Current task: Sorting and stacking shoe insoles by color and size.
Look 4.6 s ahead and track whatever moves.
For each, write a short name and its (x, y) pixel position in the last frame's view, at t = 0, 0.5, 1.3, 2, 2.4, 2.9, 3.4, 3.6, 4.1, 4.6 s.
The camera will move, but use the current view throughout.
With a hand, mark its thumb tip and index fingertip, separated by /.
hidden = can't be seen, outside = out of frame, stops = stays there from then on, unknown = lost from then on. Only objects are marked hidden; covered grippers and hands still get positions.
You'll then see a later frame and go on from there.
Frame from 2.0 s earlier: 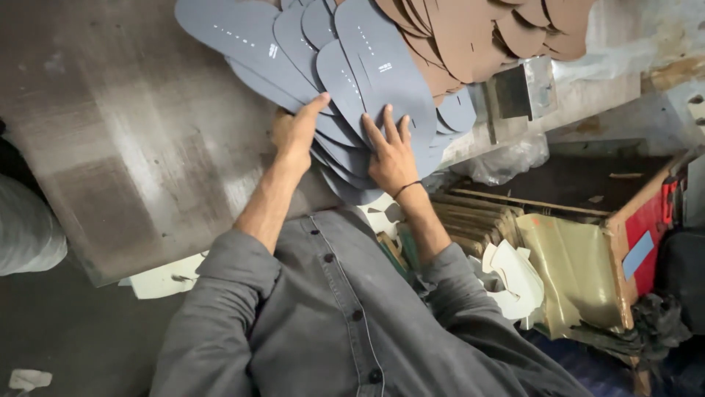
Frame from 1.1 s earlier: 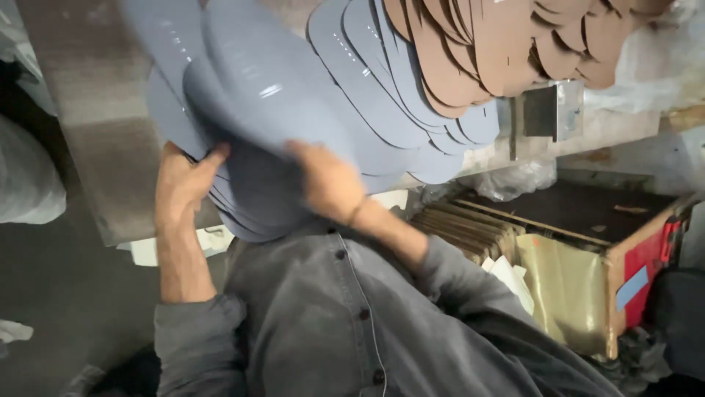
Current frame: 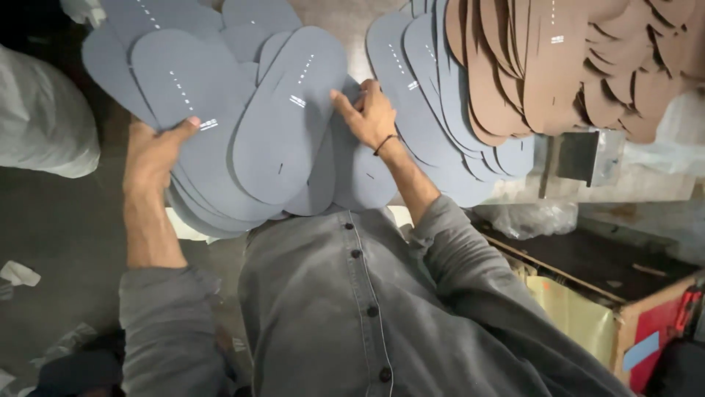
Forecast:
thick bunch of grey insoles: (237, 121) (232, 116) (232, 123) (216, 128) (220, 124) (237, 108) (265, 42) (263, 105) (296, 137) (319, 167)
left hand: (196, 122)/(165, 95) (196, 124)/(167, 99) (211, 115)/(174, 86) (214, 121)/(179, 88) (214, 122)/(175, 88) (181, 98)/(190, 98) (257, 96)/(215, 25) (316, 108)/(332, 53) (295, 139)/(304, 102) (291, 167)/(295, 135)
right hand: (333, 97)/(360, 92) (332, 104)/(366, 87) (305, 123)/(338, 111) (399, 83)/(413, 46) (409, 88)/(428, 45) (279, 135)/(285, 93) (308, 106)/(366, 37) (353, 123)/(401, 82) (369, 163)/(380, 104) (366, 191)/(378, 132)

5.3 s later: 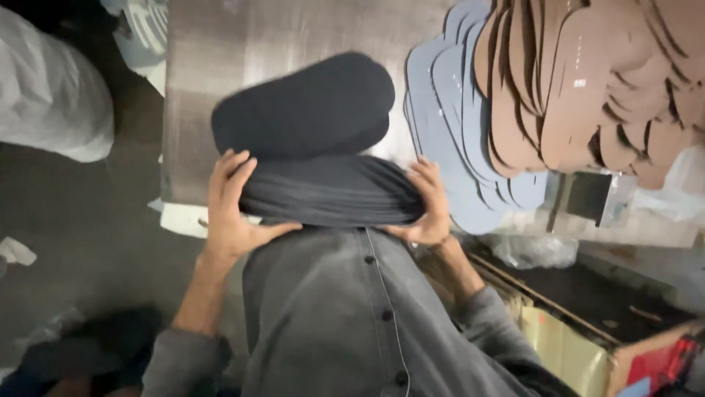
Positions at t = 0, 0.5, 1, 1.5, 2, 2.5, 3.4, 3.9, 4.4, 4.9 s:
thick bunch of grey insoles: (331, 193) (339, 193) (335, 184) (347, 158) outside hidden hidden hidden hidden hidden
pair of black-backed grey insoles: (305, 108) (305, 108) (305, 108) (305, 108) (305, 108) (305, 108) (612, 197) (697, 302) outside (537, 237)
bunch of grey insoles: (449, 121) (449, 121) (449, 121) (449, 121) (449, 121) (449, 121) (449, 121) outside (660, 158) outside
left hand: (285, 220)/(239, 162) (288, 206)/(242, 153) (300, 199)/(255, 135) (287, 171)/(282, 133) outside (222, 167)/(199, 155) (372, 128)/(384, 131) (486, 143)/(460, 135) (450, 155)/(426, 135) (460, 169)/(468, 143)
right hand: (395, 219)/(420, 175) (386, 215)/(411, 169) (380, 199)/(405, 154) (406, 180)/(416, 150) outside unknown

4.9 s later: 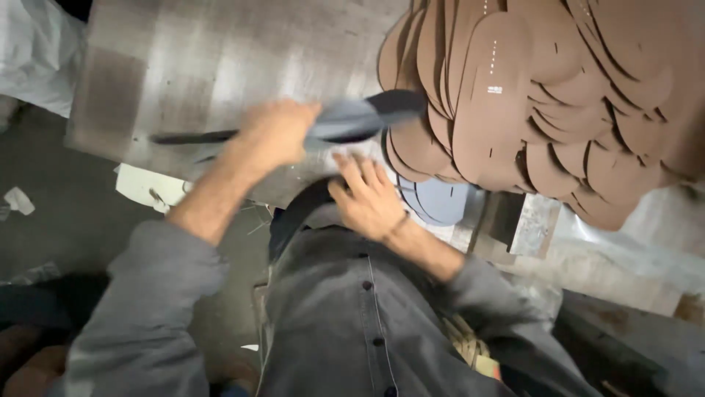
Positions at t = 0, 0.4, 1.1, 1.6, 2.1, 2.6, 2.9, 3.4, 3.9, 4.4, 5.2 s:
bunch of grey insoles: (308, 124) (308, 138) (273, 165) (271, 166) (283, 138) outside outside hidden hidden hidden hidden
thin bunch of grey insoles: (438, 201) (438, 201) (438, 201) (438, 201) (438, 201) (438, 201) (438, 201) (455, 199) (391, 169) (293, 217) (328, 198)
left hand: (297, 145)/(311, 119) (298, 188)/(287, 154) (228, 193)/(208, 152) (241, 179)/(230, 141) (253, 171)/(229, 132) outside (140, 157)/(130, 142) (245, 202)/(246, 185) (385, 194)/(383, 194) (319, 237)/(336, 215) (282, 196)/(264, 166)
right hand: (347, 209)/(335, 186) (335, 172)/(323, 158) (365, 212)/(379, 183) (336, 198)/(344, 163) (348, 181)/(360, 156) outside outside (395, 202)/(416, 182) (391, 242)/(395, 216) (404, 226)/(380, 200) (385, 226)/(414, 200)

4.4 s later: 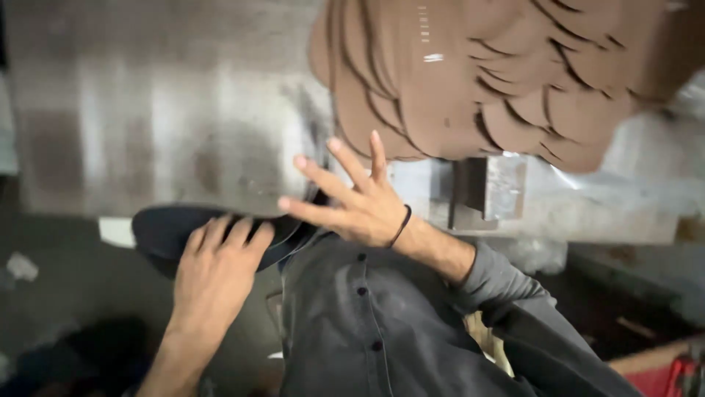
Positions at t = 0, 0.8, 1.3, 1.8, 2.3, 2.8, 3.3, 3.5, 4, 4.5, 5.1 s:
thin bunch of grey insoles: (220, 237) (255, 205) (246, 209) (271, 173) (278, 184) (248, 188) outside outside outside hidden hidden
bunch of brown insoles: (397, 72) (397, 72) (397, 72) (397, 72) (397, 72) (397, 72) (397, 72) (397, 72) (397, 72) (377, 58) (405, 67)
left hand: (250, 250)/(263, 224) (212, 217)/(182, 192) (182, 204)/(168, 187) (223, 195)/(205, 165) (225, 185)/(217, 169) (219, 189)/(207, 178) unknown
right hand: (333, 218)/(287, 202) (326, 220)/(346, 187) (333, 228)/(342, 195) (330, 217)/(354, 184) (365, 199)/(363, 177) (326, 198)/(344, 187) outside outside (147, 26)/outside (396, 261)/(420, 247) (464, 242)/(476, 235)

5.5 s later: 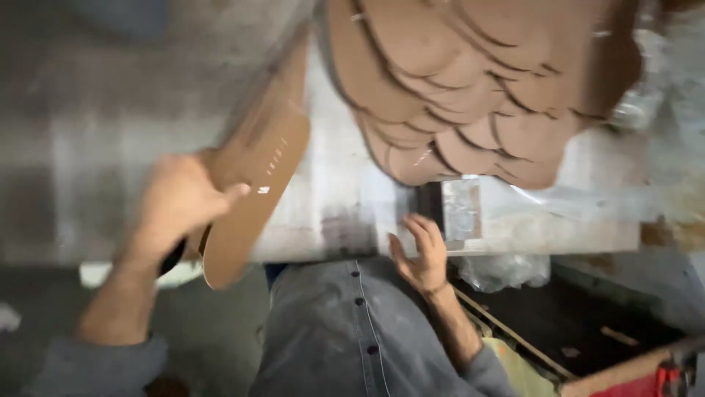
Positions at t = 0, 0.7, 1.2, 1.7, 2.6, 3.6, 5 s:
bunch of brown insoles: (248, 182) (158, 236) (212, 225) (187, 206) (192, 164) (200, 211) (212, 220)
left hand: (249, 185)/(226, 163) (212, 238)/(207, 199) (237, 245)/(226, 202) (185, 233)/(153, 192) (193, 201)/(194, 139) (177, 244)/(194, 223) (196, 244)/(192, 205)
right hand: (390, 235)/(401, 220) (277, 203)/(234, 171) (323, 220)/(296, 185) (316, 233)/(325, 198) (296, 207)/(291, 170) (302, 227)/(288, 200) (309, 232)/(299, 199)

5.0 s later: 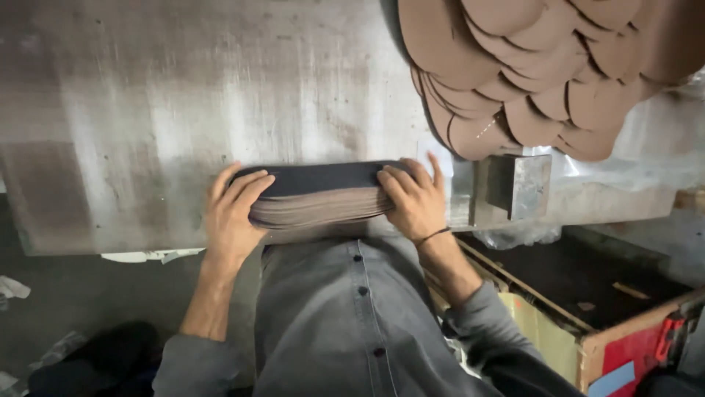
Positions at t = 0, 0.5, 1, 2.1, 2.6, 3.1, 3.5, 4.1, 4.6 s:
bunch of brown insoles: (319, 196) (326, 172) (229, 128) (238, 127) stops
bunch of brown insoles: (452, 66) (452, 66) (452, 66) (469, 30) (402, 141) (452, 128) (537, 184) (435, 185) (427, 189)
left hand: (266, 214)/(266, 173) (288, 192)/(246, 144) (178, 102)/(122, 44) (341, 179)/(332, 150) (364, 149)/(351, 137) (408, 184)/(396, 135) (450, 170)/(458, 155) (398, 181)/(420, 157) (349, 190)/(348, 147)
right hand: (385, 199)/(383, 166) (385, 192)/(406, 154) (305, 198)/(323, 167) (441, 118)/(437, 110) (444, 136)/(457, 124) (437, 176)/(440, 136) (513, 163)/(602, 148) (487, 199)/(497, 164) (473, 224)/(484, 196)

